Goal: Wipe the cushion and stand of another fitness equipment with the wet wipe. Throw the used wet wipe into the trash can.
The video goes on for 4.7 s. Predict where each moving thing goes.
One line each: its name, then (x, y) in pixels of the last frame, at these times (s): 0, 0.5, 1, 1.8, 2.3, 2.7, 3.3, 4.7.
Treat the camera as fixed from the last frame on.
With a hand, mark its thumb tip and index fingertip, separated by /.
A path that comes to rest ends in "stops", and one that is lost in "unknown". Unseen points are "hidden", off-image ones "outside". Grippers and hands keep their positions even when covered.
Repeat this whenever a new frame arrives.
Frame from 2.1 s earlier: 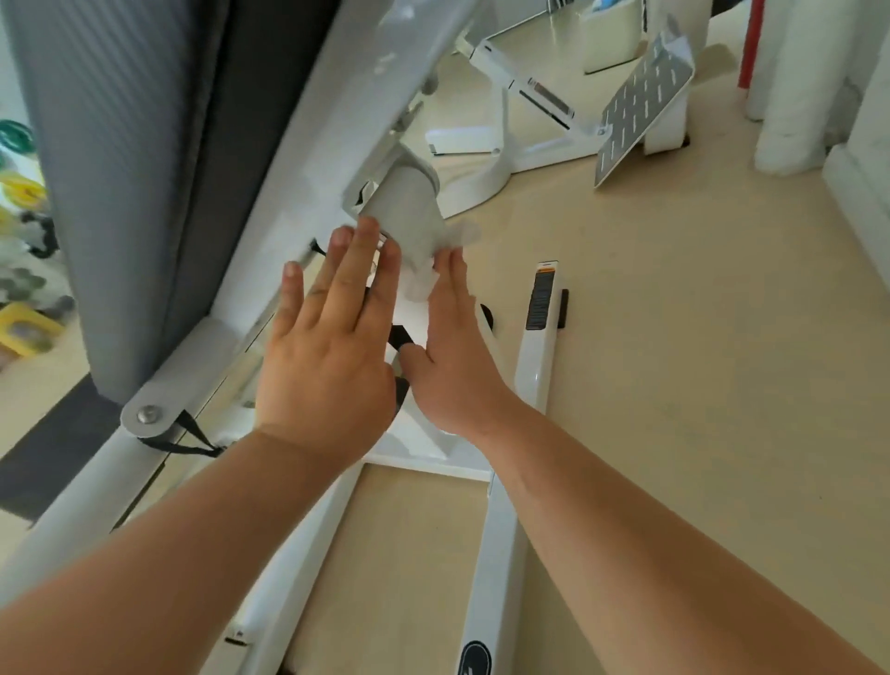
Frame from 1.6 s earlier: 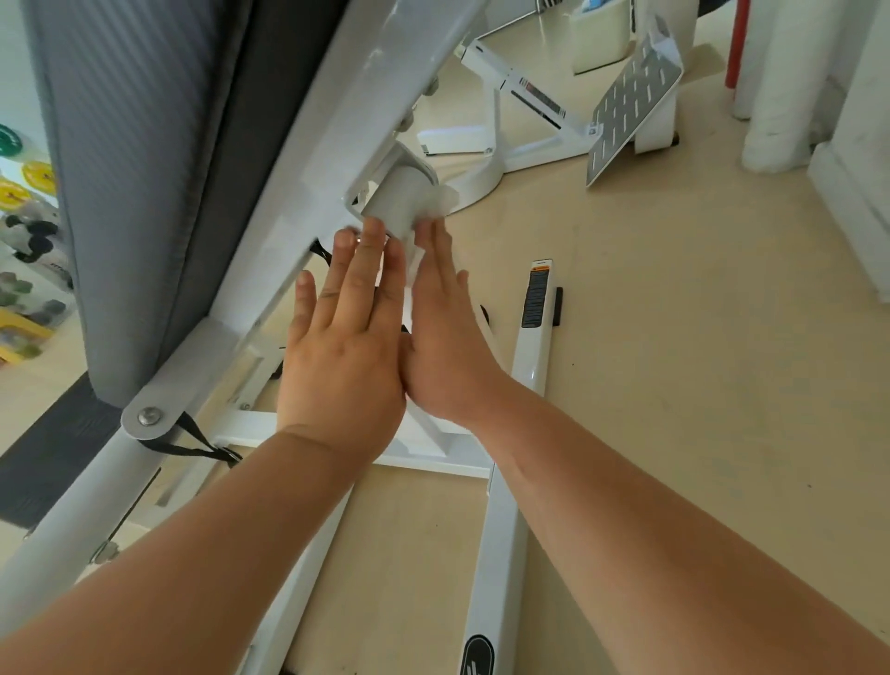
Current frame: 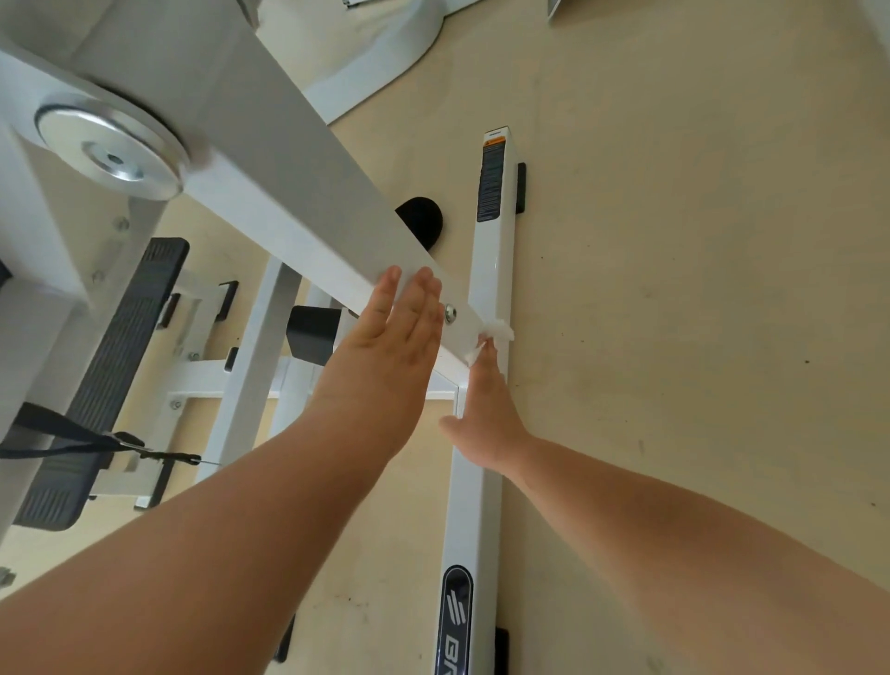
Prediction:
white wet wipe: (491, 334) (496, 363) (436, 532) outside (386, 669) (394, 565) (247, 591) hidden
left hand: (427, 366)/(447, 288) (418, 393)/(440, 323) outside/(430, 627) outside (355, 634)/(374, 621) (354, 584)/(357, 590) (221, 627)/(226, 631) unknown
right hand: (444, 415)/(485, 342) (453, 425)/(487, 359) (496, 578)/(437, 534) outside (401, 657)/(409, 671) (373, 541)/(397, 570) (259, 548)/(262, 567) unknown

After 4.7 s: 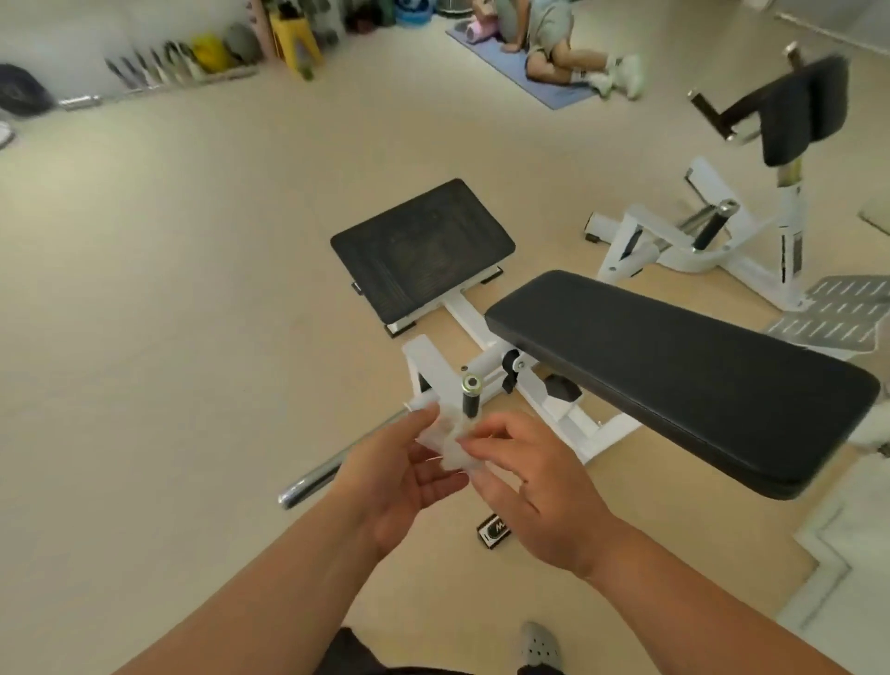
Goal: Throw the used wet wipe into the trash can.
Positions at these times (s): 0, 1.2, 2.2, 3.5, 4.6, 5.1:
white wet wipe: (449, 437) (134, 113) (318, 13) outside outside outside
left hand: (444, 418)/(456, 427) (57, 80)/(79, 77) outside outside outside outside
right hand: (472, 461)/(454, 445) (144, 116)/(123, 107) (322, 14)/(321, 8) outside outside outside

